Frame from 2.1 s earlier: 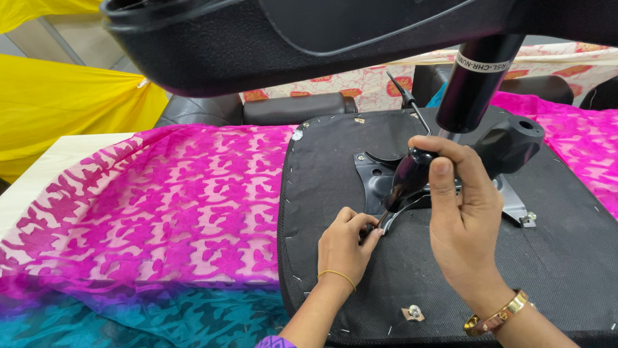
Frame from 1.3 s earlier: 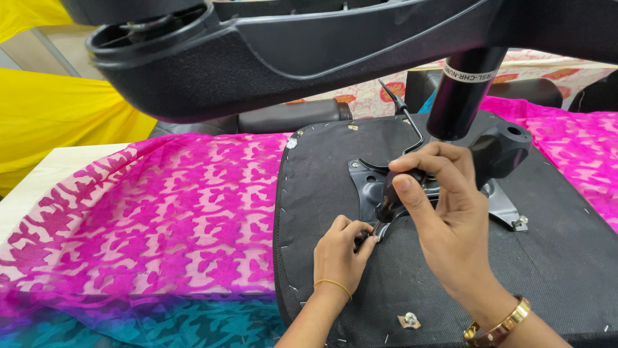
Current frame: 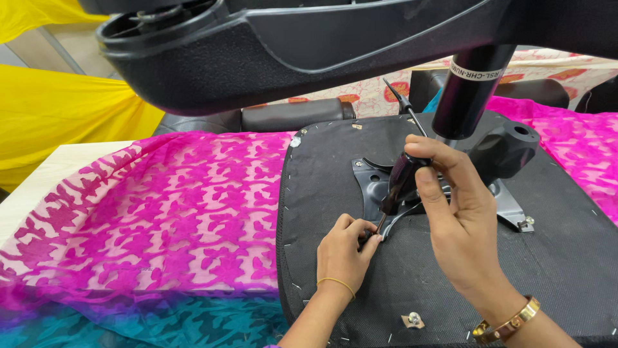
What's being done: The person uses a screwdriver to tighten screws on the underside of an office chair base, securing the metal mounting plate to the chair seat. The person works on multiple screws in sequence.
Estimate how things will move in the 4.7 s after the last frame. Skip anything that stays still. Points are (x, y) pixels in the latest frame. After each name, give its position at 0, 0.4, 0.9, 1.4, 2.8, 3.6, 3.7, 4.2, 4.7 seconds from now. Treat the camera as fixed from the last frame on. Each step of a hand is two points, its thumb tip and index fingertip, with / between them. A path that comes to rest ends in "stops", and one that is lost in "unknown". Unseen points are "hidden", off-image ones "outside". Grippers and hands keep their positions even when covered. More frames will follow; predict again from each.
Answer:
black-handled screwdriver: (399, 187) (401, 182) (405, 186) (396, 193) (406, 190) (396, 200) (394, 194) (399, 190) (399, 189)
right hand: (420, 177)/(414, 155) (428, 168)/(418, 154) (423, 171)/(431, 155) (406, 171)/(401, 154) (430, 178)/(423, 160) (404, 182)/(400, 171) (412, 184)/(399, 176) (408, 186)/(418, 154) (417, 175)/(411, 164)

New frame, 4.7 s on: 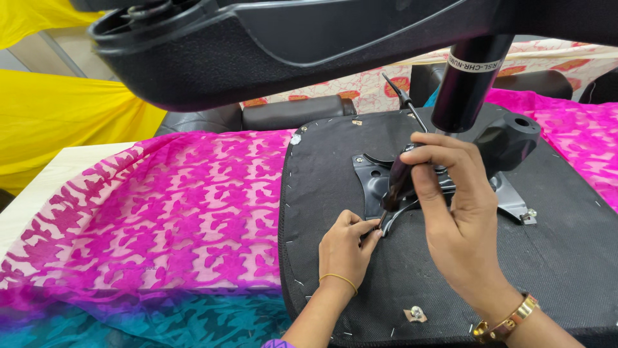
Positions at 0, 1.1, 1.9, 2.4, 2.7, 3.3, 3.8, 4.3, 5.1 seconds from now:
black-handled screwdriver: (398, 185) (398, 189) (397, 182) (415, 183) (404, 196) (397, 199) (392, 195) (399, 187) (400, 195)
right hand: (416, 170)/(409, 159) (407, 176)/(414, 164) (415, 171)/(414, 163) (445, 162)/(445, 143) (415, 175)/(426, 159) (398, 186)/(404, 170) (397, 193)/(405, 175) (417, 176)/(409, 151) (401, 185)/(417, 165)

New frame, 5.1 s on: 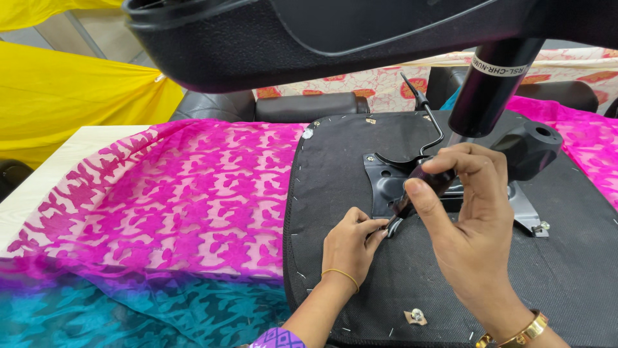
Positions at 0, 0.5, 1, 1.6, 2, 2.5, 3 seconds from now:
right hand: (412, 187)/(431, 168) (431, 182)/(445, 164) (416, 185)/(434, 180) (407, 187)/(407, 169) (426, 177)/(418, 162) (441, 173)/(437, 152) (433, 176)/(411, 161)

